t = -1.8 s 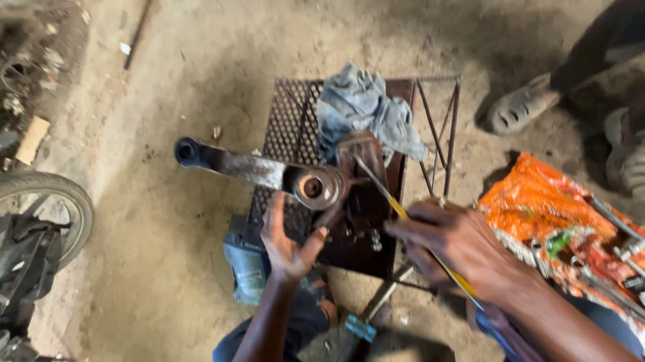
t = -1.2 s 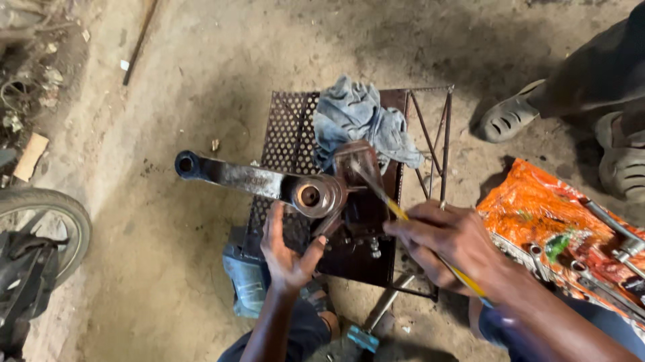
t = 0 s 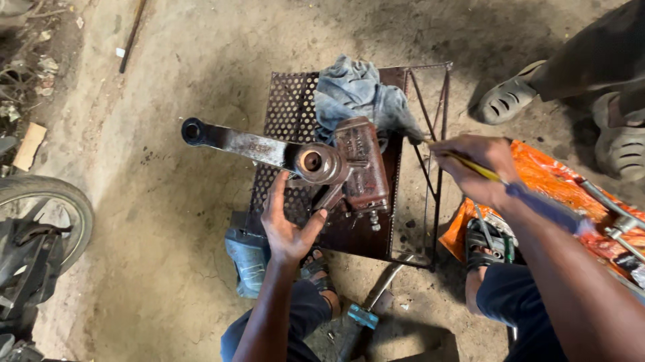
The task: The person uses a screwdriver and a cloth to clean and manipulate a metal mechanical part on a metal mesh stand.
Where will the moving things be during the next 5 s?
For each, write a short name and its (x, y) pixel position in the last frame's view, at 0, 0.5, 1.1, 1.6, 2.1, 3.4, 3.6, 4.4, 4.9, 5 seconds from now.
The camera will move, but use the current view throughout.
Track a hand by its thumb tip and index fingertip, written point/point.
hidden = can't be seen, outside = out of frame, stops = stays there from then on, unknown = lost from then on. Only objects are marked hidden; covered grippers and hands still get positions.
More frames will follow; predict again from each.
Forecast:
long screwdriver with yellow shaft and purple handle: (490, 175) (507, 194) (507, 169) (517, 176) (516, 175) (518, 213) (531, 194) (523, 189) (497, 194) (495, 198)
left hand: (321, 210)/(283, 172) (319, 209)/(282, 170) (321, 209)/(284, 169) (324, 205)/(287, 164) (323, 202)/(285, 163) (323, 202)/(287, 161) (325, 203)/(287, 162) (280, 182)/(284, 150) (325, 200)/(292, 162) (324, 201)/(295, 166)
right hand: (442, 157)/(435, 147) (453, 188)/(435, 181) (466, 173)/(448, 174) (465, 170)/(447, 168) (475, 182)/(457, 181) (463, 203)/(455, 203) (480, 179)/(465, 179) (468, 178)/(454, 176) (439, 176)/(420, 175) (430, 188)/(412, 188)

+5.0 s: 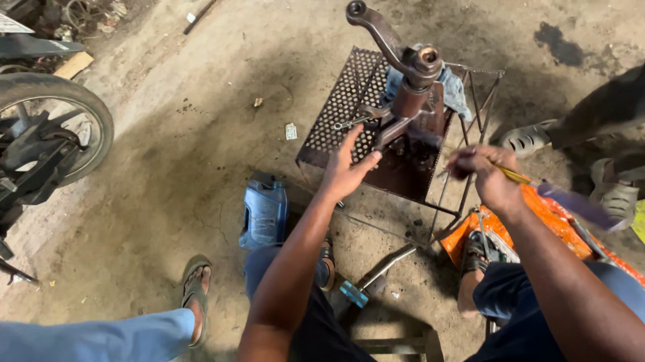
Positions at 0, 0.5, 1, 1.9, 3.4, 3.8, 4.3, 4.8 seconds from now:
long screwdriver with yellow shaft and purple handle: (517, 177) (518, 175) (491, 188) (510, 196) (356, 222) (359, 221) (366, 218) (372, 211)
folded banknotes: hidden hidden hidden hidden (317, 236) (328, 225) (336, 223) (346, 220)
left hand: (379, 155)/(361, 124) (379, 160)/(362, 134) (380, 154)/(366, 130) (356, 165)/(352, 169) (316, 233)/(306, 206) (321, 222)/(316, 210) (330, 224)/(328, 206) (325, 221)/(325, 212)
right hand: (467, 163)/(452, 162) (479, 158)/(462, 154) (460, 158)/(445, 160) (464, 176)/(448, 168) (352, 230)/(346, 231) (346, 232)/(345, 233) (350, 230)/(352, 229) (358, 221)/(357, 221)

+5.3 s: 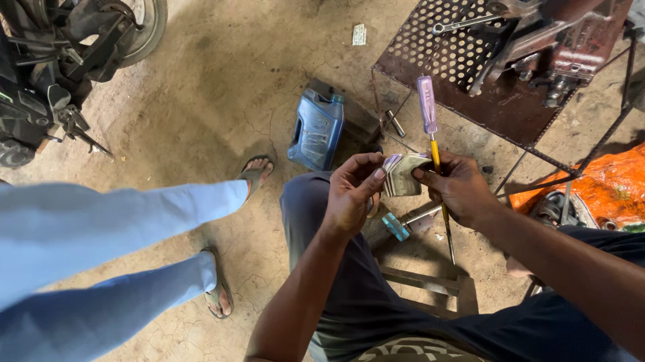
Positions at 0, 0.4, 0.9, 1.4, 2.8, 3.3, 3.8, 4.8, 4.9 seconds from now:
long screwdriver with yellow shaft and purple handle: (436, 164) (439, 162) (430, 167) (421, 178) (536, 139) (605, 108) (607, 116) (581, 125) (572, 135)
folded banknotes: (405, 174) (407, 177) (394, 172) (393, 194) hidden hidden hidden hidden hidden
left hand: (380, 172)/(380, 159) (386, 179)/(384, 161) (392, 182)/(394, 175) (386, 202)/(403, 179) (300, 311)/(302, 300) (309, 337)/(316, 327) (323, 342)/(335, 331) (322, 323)/(326, 313) (323, 320)/(327, 310)
right hand: (417, 176)/(412, 171) (417, 175)/(416, 171) (407, 182)/(405, 176) (408, 188)/(398, 181) (504, 158)/(498, 145) (562, 121)/(559, 109) (570, 128)/(567, 117) (544, 141)/(546, 129) (539, 147)/(538, 134)

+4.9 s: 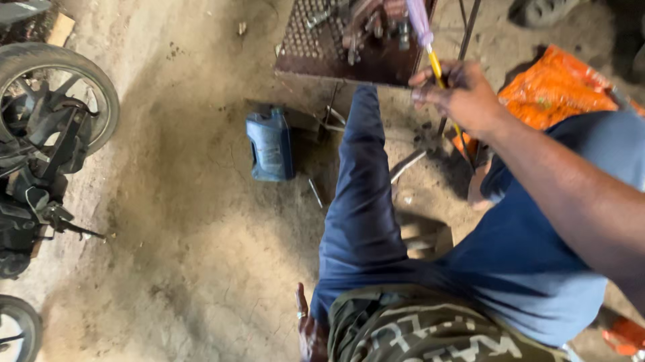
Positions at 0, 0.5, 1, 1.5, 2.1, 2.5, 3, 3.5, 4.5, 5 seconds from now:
long screwdriver with yellow shaft and purple handle: (437, 72) (433, 73) (440, 73) (455, 61) (459, 48) outside (451, 55) (406, 118) (379, 138) (410, 105)
left hand: (325, 313)/(326, 302) (326, 308)/(325, 298) (322, 304)/(320, 295) (317, 307)/(313, 300) (301, 291)/(290, 277) (253, 318)/(247, 311) (270, 133)/(261, 121) (346, 65)/(335, 63) (342, 68)/(336, 66) (341, 68)/(333, 66)
right hand: (418, 93)/(414, 83) (413, 96)/(413, 85) (418, 96)/(417, 86) (431, 86)/(428, 72) (441, 59)/(432, 61) outside/(545, 0) (419, 48)/(412, 52) (401, 109)/(395, 87) (376, 121)/(363, 107) (390, 93)/(379, 83)

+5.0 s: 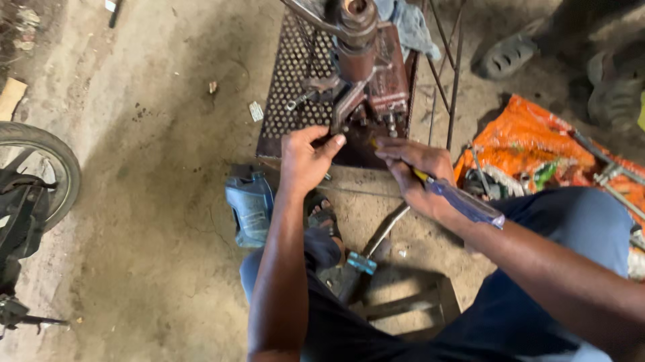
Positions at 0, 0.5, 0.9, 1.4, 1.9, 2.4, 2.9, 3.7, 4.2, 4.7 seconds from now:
long screwdriver with yellow shaft and purple handle: (418, 174) (426, 162) (421, 164) (530, 128) (379, 197) (346, 192) (341, 191) (353, 227) (350, 200) (353, 204)
left hand: (342, 136)/(333, 132) (339, 138)/(331, 135) (338, 136)/(331, 138) (338, 136)/(328, 135) (337, 139)/(330, 140) (337, 140)/(331, 144) (340, 139)/(329, 139) (336, 139)/(328, 139) (336, 140)/(326, 145) (338, 139)/(328, 140)
right hand: (396, 162)/(384, 153) (399, 150)/(385, 145) (397, 157)/(383, 156) (500, 122)/(477, 119) (380, 194)/(358, 173) (338, 206)/(333, 185) (334, 204)/(333, 197) (331, 231)/(339, 233) (341, 216)/(337, 203) (343, 212)/(338, 200)

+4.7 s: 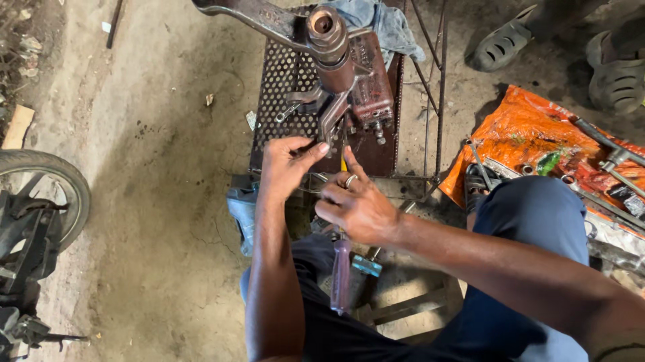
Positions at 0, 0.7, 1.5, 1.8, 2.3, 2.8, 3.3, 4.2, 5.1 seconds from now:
long screwdriver with yellow shaft and purple handle: (343, 211) (351, 211) (330, 203) (319, 208) (338, 216) (578, 74) (538, 39) (495, 79) (543, 110)
blue-grey cloth rag: (377, 18) (377, 18) (377, 18) (377, 18) (377, 18) (377, 18) (362, 39) (322, 151) (307, 252)
left hand: (325, 147)/(317, 148) (326, 147)/(314, 151) (326, 147)/(317, 151) (326, 147)/(318, 154) (324, 152)/(316, 154) (297, 135)/(290, 125) (337, 60)/(333, 17) (302, 217)/(274, 200) (208, 225)/(223, 191)
right hand: (334, 220)/(327, 208) (339, 213)/(336, 209) (320, 212)/(321, 206) (310, 211)/(308, 210) (330, 216)/(326, 213) (582, 55)/(588, 70) (550, 4)/outside (521, 30)/(477, 87) (510, 99)/(487, 112)

